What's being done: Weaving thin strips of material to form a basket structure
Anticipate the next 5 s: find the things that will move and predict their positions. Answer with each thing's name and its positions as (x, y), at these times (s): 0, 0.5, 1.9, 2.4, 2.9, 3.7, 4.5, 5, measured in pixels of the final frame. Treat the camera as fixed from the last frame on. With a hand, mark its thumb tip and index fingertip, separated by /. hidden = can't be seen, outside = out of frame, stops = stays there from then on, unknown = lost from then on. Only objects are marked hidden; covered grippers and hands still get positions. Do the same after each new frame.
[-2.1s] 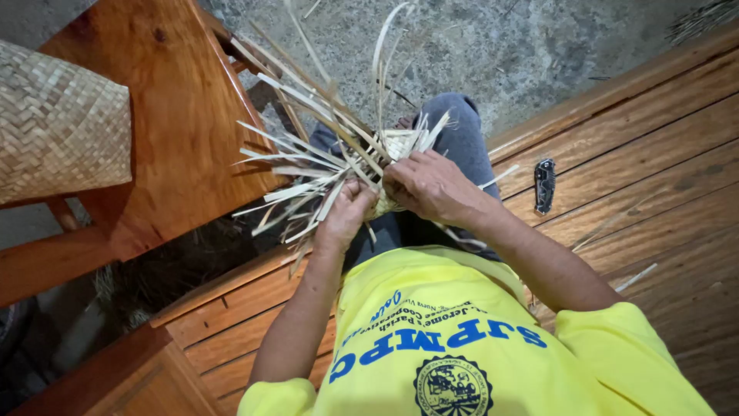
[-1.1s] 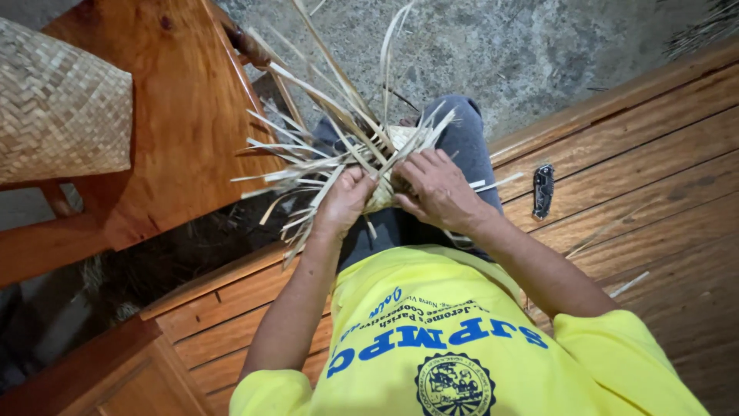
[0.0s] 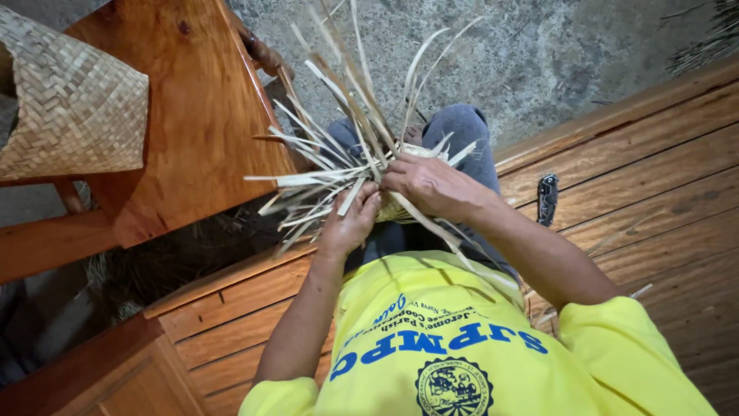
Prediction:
partly woven basket with loose strips: (378, 171) (379, 175) (395, 177) (395, 180) (394, 180) (390, 179) stops
left hand: (378, 201)/(382, 197) (377, 210)/(386, 203) (391, 210)/(395, 201) (391, 204)/(391, 213) (392, 210)/(396, 211) (387, 206)/(387, 206) stops
right hand: (387, 191)/(393, 189) (389, 206)/(379, 205) (402, 202)/(408, 197) (402, 223)/(401, 219) (414, 210)/(415, 200) (402, 205)/(418, 200) (407, 213)/(401, 206) (403, 205)/(392, 180)

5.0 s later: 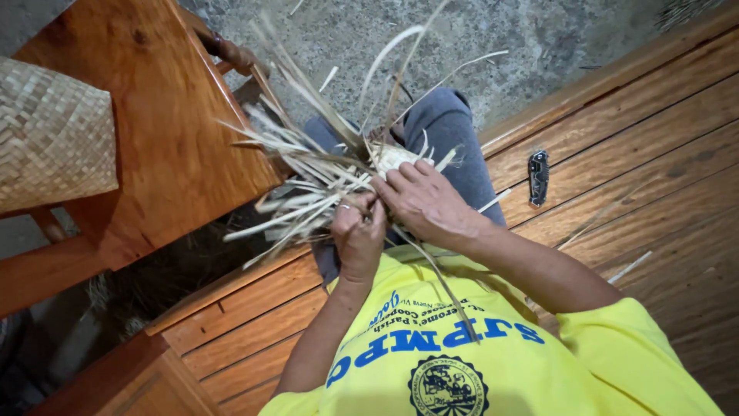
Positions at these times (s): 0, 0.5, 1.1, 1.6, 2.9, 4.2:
left hand: (377, 200)/(377, 200) (389, 198)/(377, 200) (375, 210)/(375, 206) (357, 225)/(364, 221) (362, 214)/(362, 216) (365, 218)/(366, 204)
right hand: (388, 202)/(375, 178) (403, 173)/(403, 165) (380, 206)/(373, 193) (375, 224)/(374, 217) (400, 172)/(405, 175) (374, 204)/(365, 202)

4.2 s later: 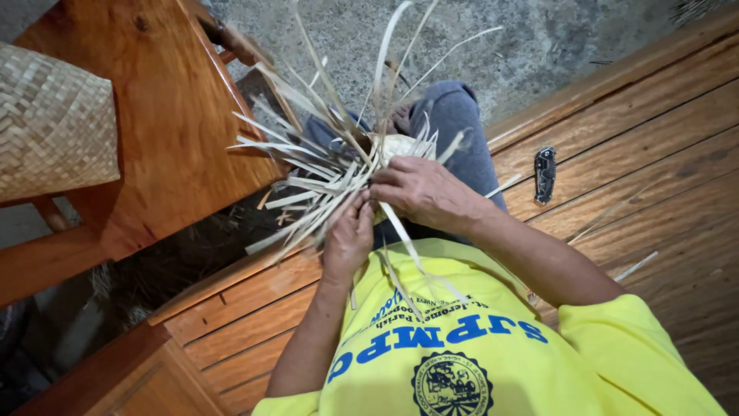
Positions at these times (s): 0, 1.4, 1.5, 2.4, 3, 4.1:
right hand: (379, 197)/(370, 195) (381, 197)/(391, 188) (381, 193)/(381, 181) (395, 206)/(380, 193) (400, 210)/(380, 194) (390, 200)/(409, 197)

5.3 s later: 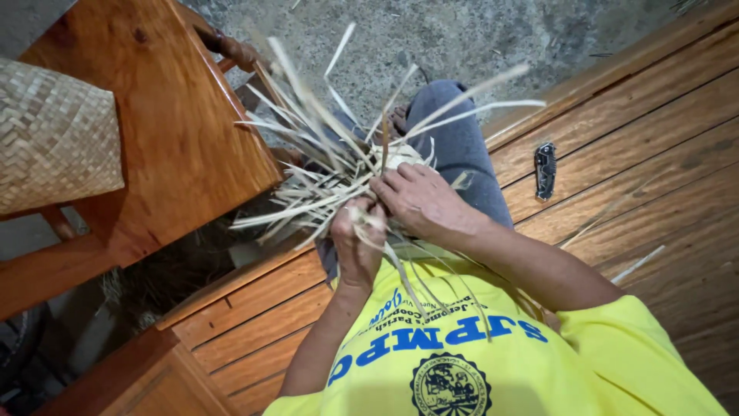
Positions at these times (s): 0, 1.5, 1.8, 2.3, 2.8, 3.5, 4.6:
left hand: (378, 201)/(381, 206) (363, 205)/(353, 195) (362, 231)/(358, 219) (357, 230)/(361, 222) (370, 220)/(364, 218) (362, 201)/(359, 205) (369, 205)/(368, 204)
right hand: (384, 202)/(374, 182) (375, 250)/(370, 227) (390, 228)/(388, 216) (358, 221)/(367, 217) (385, 194)/(412, 196) (380, 202)/(381, 196) (391, 201)/(374, 186)

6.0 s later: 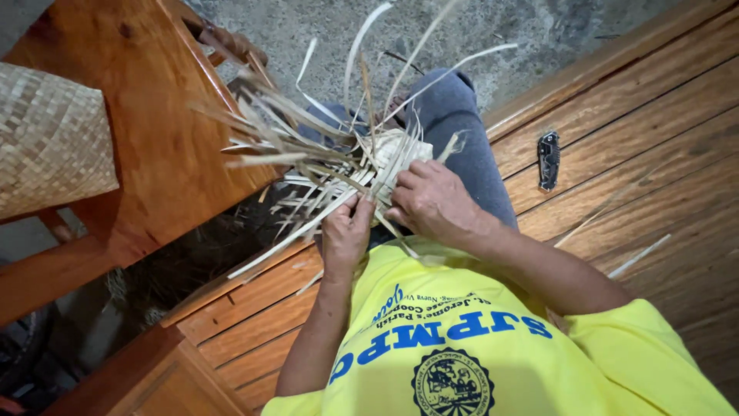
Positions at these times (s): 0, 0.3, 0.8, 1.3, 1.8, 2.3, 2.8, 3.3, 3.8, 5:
left hand: (370, 199)/(376, 202) (375, 197)/(378, 199) (373, 207)/(375, 200) (384, 198)/(377, 202) (378, 205)/(375, 219) (372, 203)/(381, 213) (373, 205)/(364, 206) (380, 213)/(373, 217) (383, 207)/(379, 225) (377, 199)/(363, 222)
right hand: (383, 208)/(401, 202) (386, 218)/(405, 218) (372, 197)/(377, 190) (393, 219)/(385, 215) (396, 206)/(392, 197) (387, 204)/(384, 197) (392, 206)/(409, 203) (389, 210)/(400, 209) (424, 219)/(404, 209) (367, 247)/(363, 245)

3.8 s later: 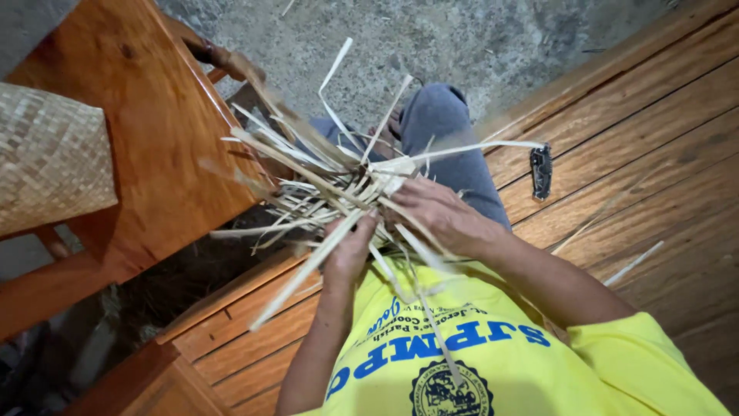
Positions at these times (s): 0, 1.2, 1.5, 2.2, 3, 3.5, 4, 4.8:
left hand: (379, 215)/(375, 232) (373, 206)/(360, 229) (369, 230)/(364, 211) (366, 242)/(370, 239) (362, 231)/(364, 234) (359, 231)/(365, 234) (369, 225)/(370, 224) (368, 236)/(366, 246)
right hand: (420, 226)/(400, 216) (365, 255)/(360, 253) (382, 246)/(391, 235) (369, 249)/(368, 241) (392, 223)/(412, 225) (454, 149)/(477, 168) (384, 234)/(400, 223) (362, 233)/(351, 219)

